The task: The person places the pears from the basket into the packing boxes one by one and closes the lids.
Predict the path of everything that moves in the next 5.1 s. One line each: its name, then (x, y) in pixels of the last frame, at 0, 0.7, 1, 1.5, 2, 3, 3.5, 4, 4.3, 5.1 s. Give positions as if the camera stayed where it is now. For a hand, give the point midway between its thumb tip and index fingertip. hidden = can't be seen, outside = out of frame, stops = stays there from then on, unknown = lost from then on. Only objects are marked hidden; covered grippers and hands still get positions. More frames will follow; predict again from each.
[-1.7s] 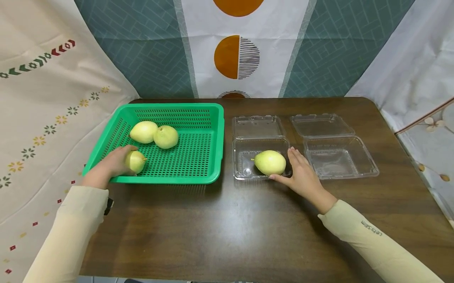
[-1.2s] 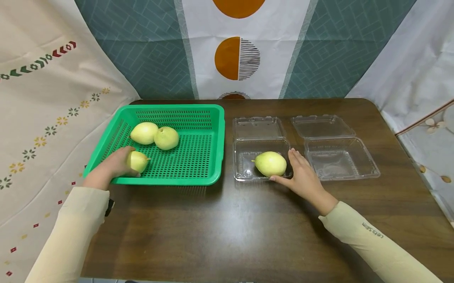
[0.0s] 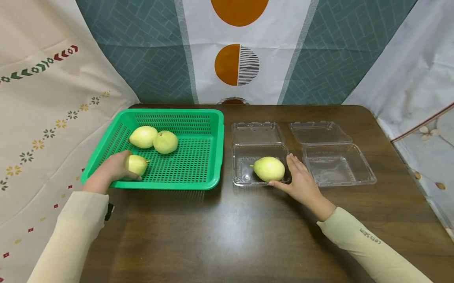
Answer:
yellow-green pear: (136, 165) (137, 164) (136, 161) (134, 158) (132, 156) (128, 148) (129, 147) (137, 147) (140, 147) (151, 147)
left hand: (133, 167) (133, 165) (133, 163) (131, 160) (129, 158) (124, 149) (126, 148) (134, 148) (137, 148) (148, 148)

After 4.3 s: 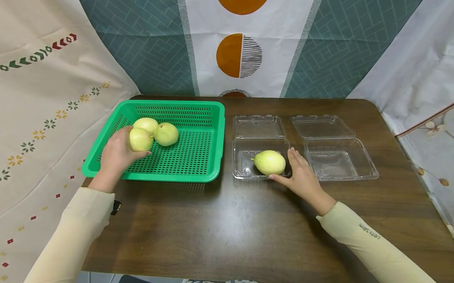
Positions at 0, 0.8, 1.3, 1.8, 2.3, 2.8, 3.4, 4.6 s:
yellow-green pear: (140, 139) (151, 140) (158, 140) (165, 139) (169, 138) (175, 139) (182, 138) (193, 131)
left hand: (137, 141) (148, 141) (155, 141) (163, 141) (167, 140) (172, 140) (179, 138) (192, 132)

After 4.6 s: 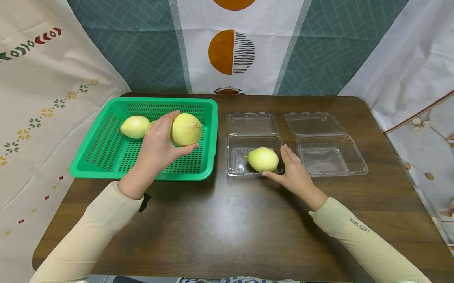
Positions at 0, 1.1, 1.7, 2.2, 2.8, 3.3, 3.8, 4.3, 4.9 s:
yellow-green pear: (186, 130) (213, 134) (228, 137) (238, 142) (242, 148) (243, 153) (247, 156) stops
left hand: (185, 130) (213, 133) (228, 136) (239, 141) (242, 147) (243, 150) stops

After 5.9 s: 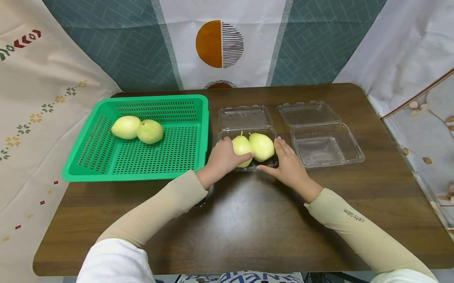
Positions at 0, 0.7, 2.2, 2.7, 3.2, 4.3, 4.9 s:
left hand: (240, 151) (239, 151) (237, 148) (235, 144) (233, 132) (222, 117) (216, 117)

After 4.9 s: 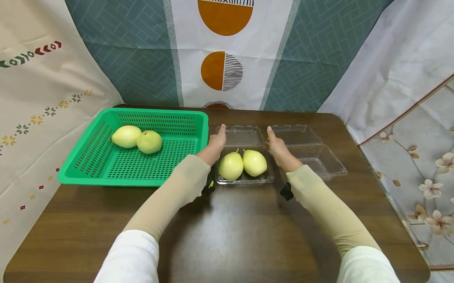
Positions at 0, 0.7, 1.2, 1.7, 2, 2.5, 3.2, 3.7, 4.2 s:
right hand: (267, 133) (269, 130) (270, 128) (272, 127) (273, 125) (273, 126) (274, 127) (275, 130) (276, 137)

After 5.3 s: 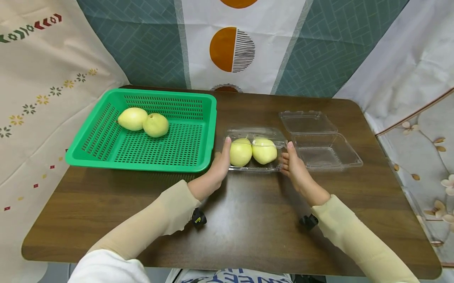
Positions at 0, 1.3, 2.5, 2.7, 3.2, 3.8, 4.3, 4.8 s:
yellow-green pear: (240, 153) (240, 153) (240, 153) (240, 153) (240, 153) (230, 149) (225, 147) (225, 147)
yellow-green pear: (265, 150) (265, 150) (265, 150) (265, 150) (265, 150) (254, 147) (250, 146) (250, 146)
clear plastic clamshell box: (255, 149) (252, 149) (253, 151) (253, 151) (252, 150) (244, 148) (240, 146) (240, 146)
left hand: (221, 144) (225, 161) (226, 167) (225, 167) (224, 167) (218, 163) (214, 165) (225, 166)
right hand: (284, 148) (279, 162) (276, 171) (275, 172) (274, 171) (264, 168) (260, 166) (266, 161)

